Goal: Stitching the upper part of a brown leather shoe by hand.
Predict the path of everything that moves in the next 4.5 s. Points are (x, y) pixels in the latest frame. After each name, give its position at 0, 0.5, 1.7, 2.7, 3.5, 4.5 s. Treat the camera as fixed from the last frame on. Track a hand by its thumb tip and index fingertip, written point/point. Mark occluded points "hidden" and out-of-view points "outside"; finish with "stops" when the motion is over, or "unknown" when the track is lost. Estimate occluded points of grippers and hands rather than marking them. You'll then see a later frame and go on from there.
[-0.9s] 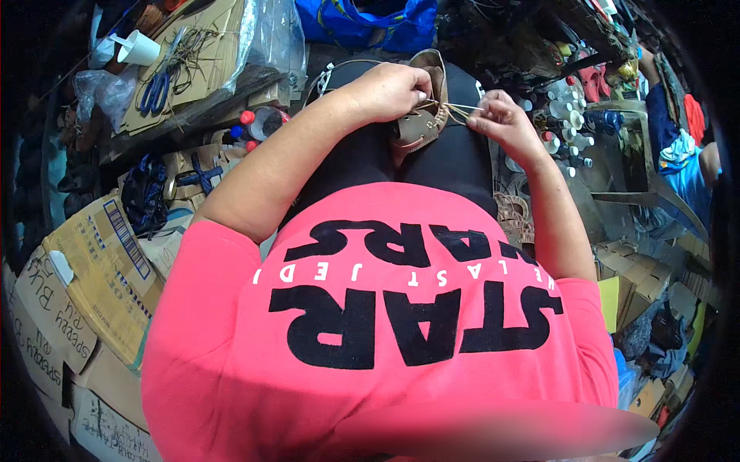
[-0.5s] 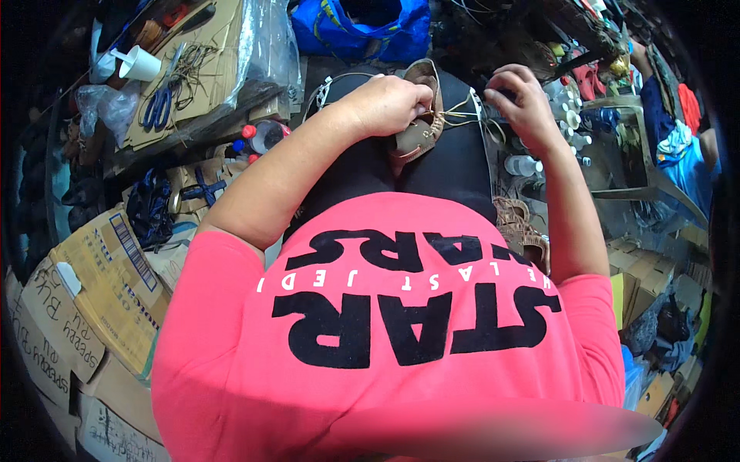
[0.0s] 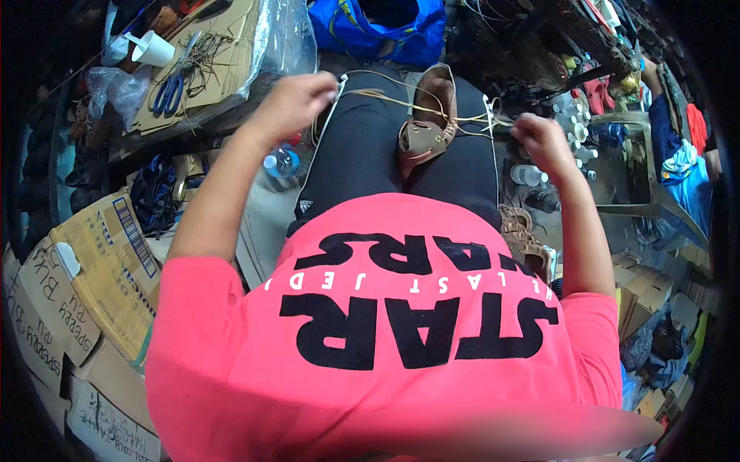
tan stitching thread: (465, 119) (465, 127) (472, 127) (462, 121) (447, 122) (465, 115)
left hand: (337, 92)/(340, 92) (333, 109)/(337, 97) (350, 88)/(349, 57) (447, 118)/(451, 111) (439, 114)/(444, 101) (316, 41)/(308, 71)
right hand: (513, 124)/(513, 123) (503, 149)/(500, 135) (531, 140)/(523, 122) (469, 128)/(464, 119) (465, 128)/(458, 126) (541, 115)/(535, 136)

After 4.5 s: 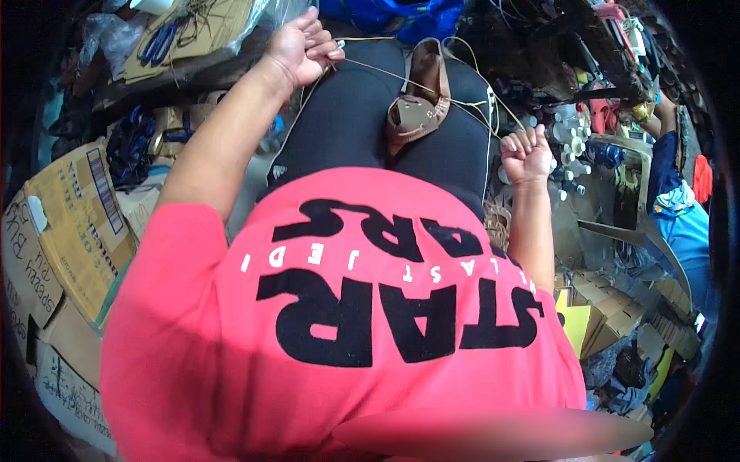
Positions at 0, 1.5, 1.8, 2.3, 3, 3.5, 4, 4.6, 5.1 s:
brown leather shoe: (421, 99) (433, 104) (435, 105) (442, 105) (425, 118) (425, 116) (423, 112) (431, 113) (430, 113)
tan stitching thread: (462, 104) (455, 147) (455, 147) (455, 147) (459, 118) (467, 128) (463, 129) (458, 124) (457, 123)
left hand: (320, 8)/(306, 36) (398, 141)/(418, 118) (407, 146)/(418, 116) (423, 147)/(413, 121) (461, 104)/(462, 74) (464, 105)/(463, 78) (461, 97)/(460, 71) (450, 99)/(456, 94) (454, 98)/(461, 98)
right hand: (540, 122)/(531, 141) (542, 164)/(556, 148) (456, 110)/(470, 91) (465, 95)/(473, 100) (459, 128)/(467, 131) (475, 121)/(482, 136) (494, 148)/(499, 157) (477, 125)/(468, 111) (469, 118)/(464, 105)

